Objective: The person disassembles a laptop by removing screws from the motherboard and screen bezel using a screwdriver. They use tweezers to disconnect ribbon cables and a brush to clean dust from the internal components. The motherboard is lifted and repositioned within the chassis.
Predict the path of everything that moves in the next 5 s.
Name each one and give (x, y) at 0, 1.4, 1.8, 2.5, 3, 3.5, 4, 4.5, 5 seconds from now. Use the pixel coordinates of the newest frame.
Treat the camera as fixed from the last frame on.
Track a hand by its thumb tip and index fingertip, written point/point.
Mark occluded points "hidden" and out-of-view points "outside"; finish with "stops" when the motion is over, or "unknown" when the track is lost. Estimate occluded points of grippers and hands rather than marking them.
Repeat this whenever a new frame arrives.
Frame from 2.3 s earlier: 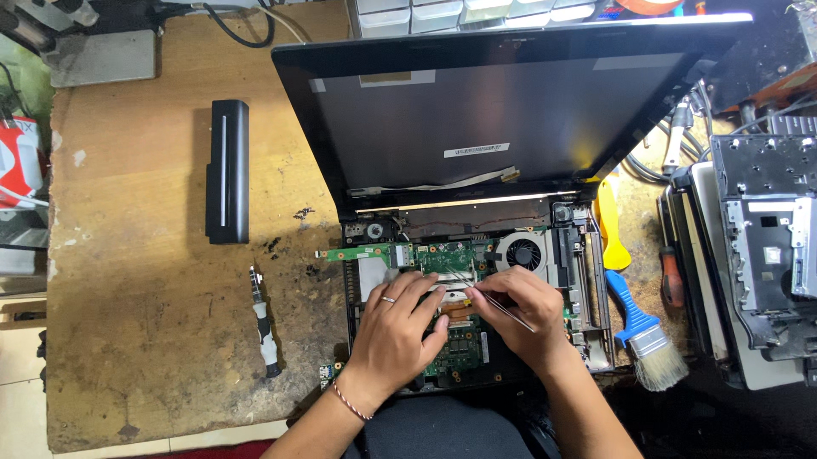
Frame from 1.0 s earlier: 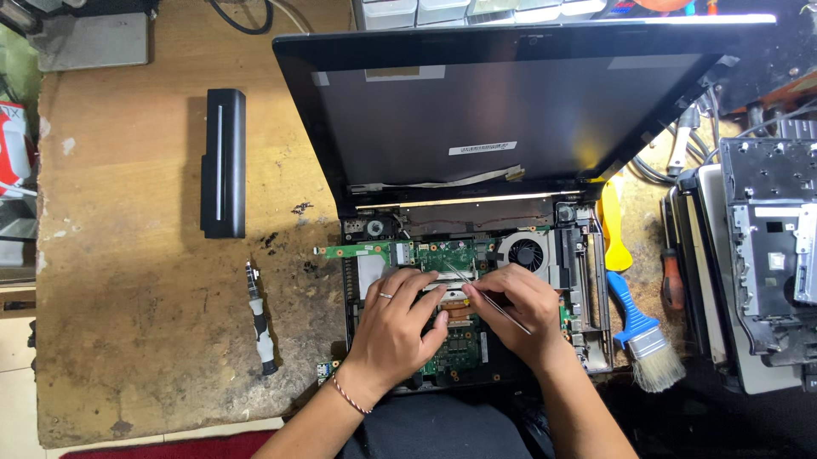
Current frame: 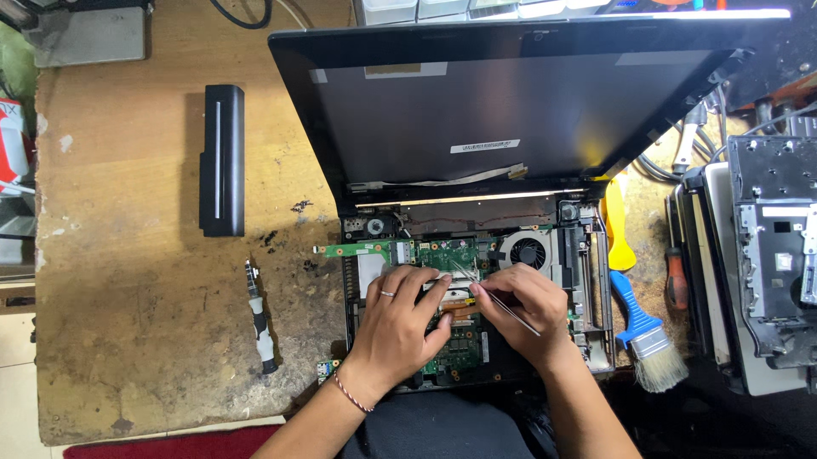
metal tweezers: (499, 303) (512, 306) (514, 307) (511, 307) (514, 305) (535, 311) (637, 232) (642, 209) (637, 206)
left hand: (446, 314)/(447, 279) (445, 315)/(446, 276) (445, 314)/(445, 276) (444, 316)/(445, 276) (444, 315)/(445, 277) (446, 315)/(445, 279) (444, 323)/(446, 283) (313, 277)/(307, 254) (232, 284)/(241, 290)
right hand: (472, 289)/(482, 291) (485, 285)/(496, 293) (488, 284)/(499, 295) (484, 287)/(496, 295) (484, 285)/(495, 295) (542, 290)/(514, 295) (642, 251)/(643, 234) (622, 227)/(631, 225) (612, 226)/(628, 219)

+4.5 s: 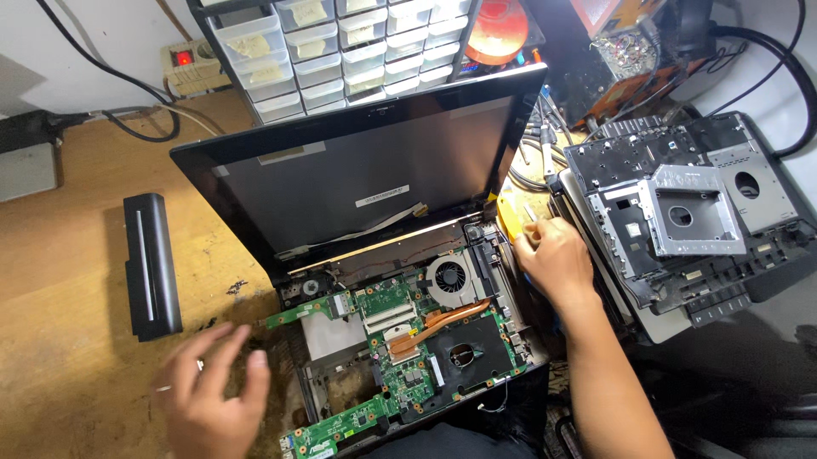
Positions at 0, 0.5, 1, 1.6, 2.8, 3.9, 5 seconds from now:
metal tweezers: (532, 218) (529, 216) (542, 236) stops
green laptop motherboard: (419, 331) (419, 331) (419, 331) (414, 338) (434, 357) (401, 340) (398, 347)
left hand: (254, 350)/(245, 330) (173, 381)/(183, 385) (207, 395)/(176, 387) (299, 397)/(292, 373) (292, 438)/(315, 384) (306, 430)/(302, 392) (307, 426)/(292, 392)
right hand: (521, 236)/(529, 232) (515, 237)/(525, 228) (522, 247)/(520, 247) (430, 327)/(426, 307) (408, 435)/(407, 413) (511, 343)/(481, 345) (468, 385)/(502, 367)

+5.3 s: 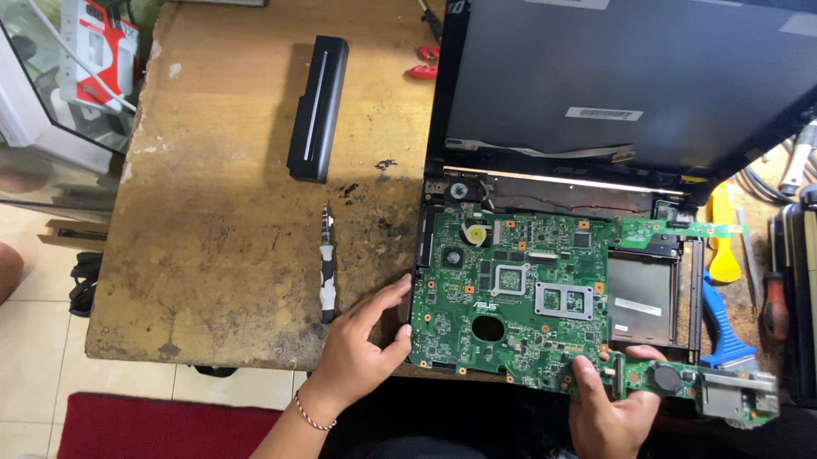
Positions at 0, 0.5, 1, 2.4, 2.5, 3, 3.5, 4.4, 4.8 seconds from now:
green laptop motherboard: (514, 293) (520, 295) (518, 297) (521, 301) (523, 301) (523, 300) (520, 298) (530, 301) (541, 310)
left hand: (405, 329)/(409, 283) (398, 327)/(409, 289) (406, 361)/(414, 291) (413, 367)/(417, 301) (415, 367)/(416, 301) (416, 367)/(416, 301) (415, 365)/(413, 302) (441, 372)/(428, 320) (445, 387)/(437, 339)
right hand: (583, 358)/(629, 352) (588, 362)/(634, 356) (583, 366)/(632, 368) (595, 376)/(636, 379) (595, 379)/(639, 388) (596, 381)/(640, 390) (587, 378)/(627, 385) (599, 380)/(623, 361) (617, 379)/(652, 370)

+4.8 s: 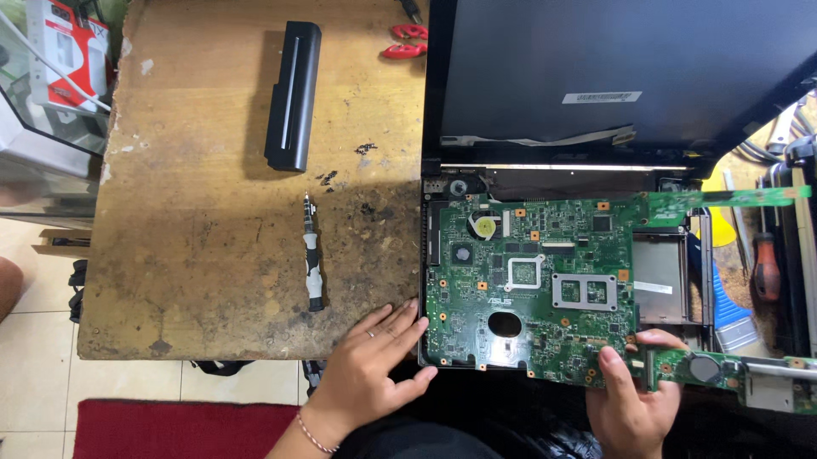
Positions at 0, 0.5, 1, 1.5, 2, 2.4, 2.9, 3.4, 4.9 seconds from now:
left hand: (436, 369)/(425, 322) (422, 315)/(421, 282) (421, 312)/(421, 280) (419, 312)/(418, 283) (416, 312)/(419, 282) (418, 312)/(419, 281) (418, 315)/(420, 281) (415, 318)/(429, 275) (414, 314)/(418, 267)
right hand: (608, 350)/(642, 339) (603, 343)/(634, 331) (611, 343)/(639, 330) (614, 344)/(643, 332) (607, 345)/(639, 333) (601, 336)/(633, 330) (605, 351)/(641, 348) (595, 365)/(635, 384) (607, 379)/(606, 396)

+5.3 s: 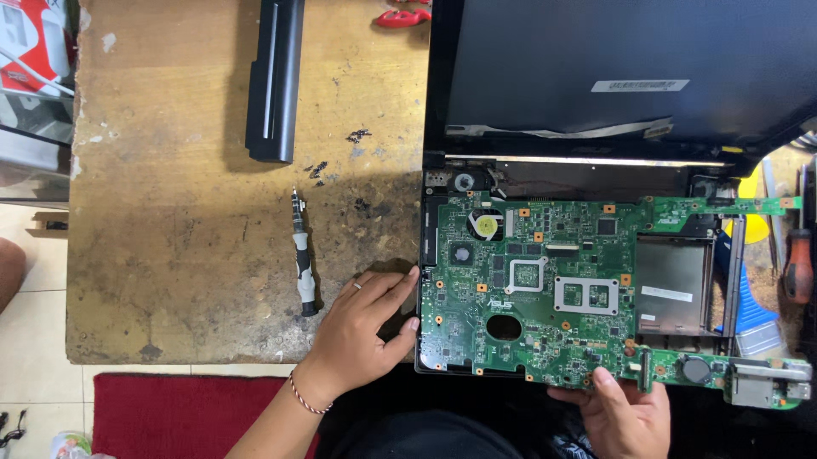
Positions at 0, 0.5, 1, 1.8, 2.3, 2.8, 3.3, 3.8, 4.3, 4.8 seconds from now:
left hand: (412, 319)/(417, 272) (415, 337)/(419, 285) (409, 351)/(414, 284) (463, 316)/(457, 263) (477, 279)/(461, 249) (476, 178)/(483, 167) (479, 178)/(476, 172) (481, 175)/(477, 171) (485, 175)/(478, 172) (455, 224)/(461, 202)
right hand: (600, 371)/(607, 364) (594, 371)/(587, 366) (576, 368)/(579, 389) (633, 373)/(648, 353) (536, 349)/(570, 280) (512, 191)/(514, 171) (507, 199)/(510, 175) (522, 185)/(520, 177) (567, 240)/(584, 219) (582, 286)/(611, 283)

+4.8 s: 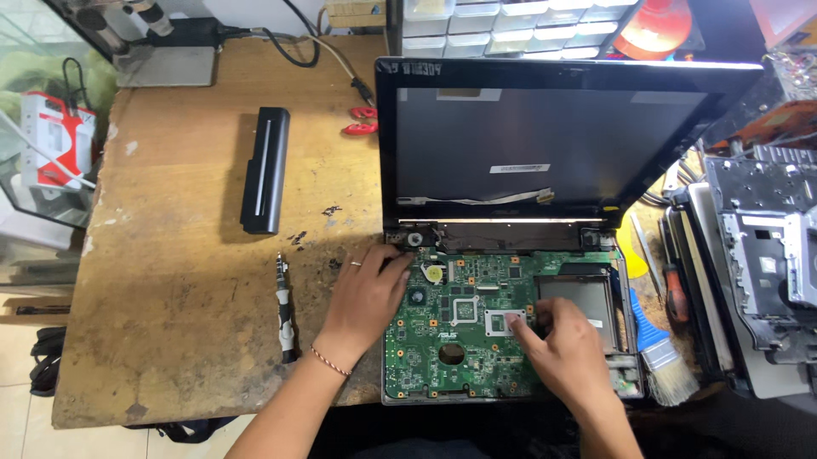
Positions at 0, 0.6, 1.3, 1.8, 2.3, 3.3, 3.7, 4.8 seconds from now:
left hand: (408, 275)/(411, 257) (422, 236)/(435, 231) (405, 233)/(437, 236) (422, 237)/(424, 223) (419, 234)/(415, 231) (421, 236)/(424, 226) (405, 233)/(431, 223) (432, 227)/(431, 214)
right hand: (512, 318)/(537, 316) (512, 340)/(550, 307) (510, 346)/(549, 305) (513, 348)/(547, 311) (513, 346)/(549, 311) (509, 341)/(544, 310) stops

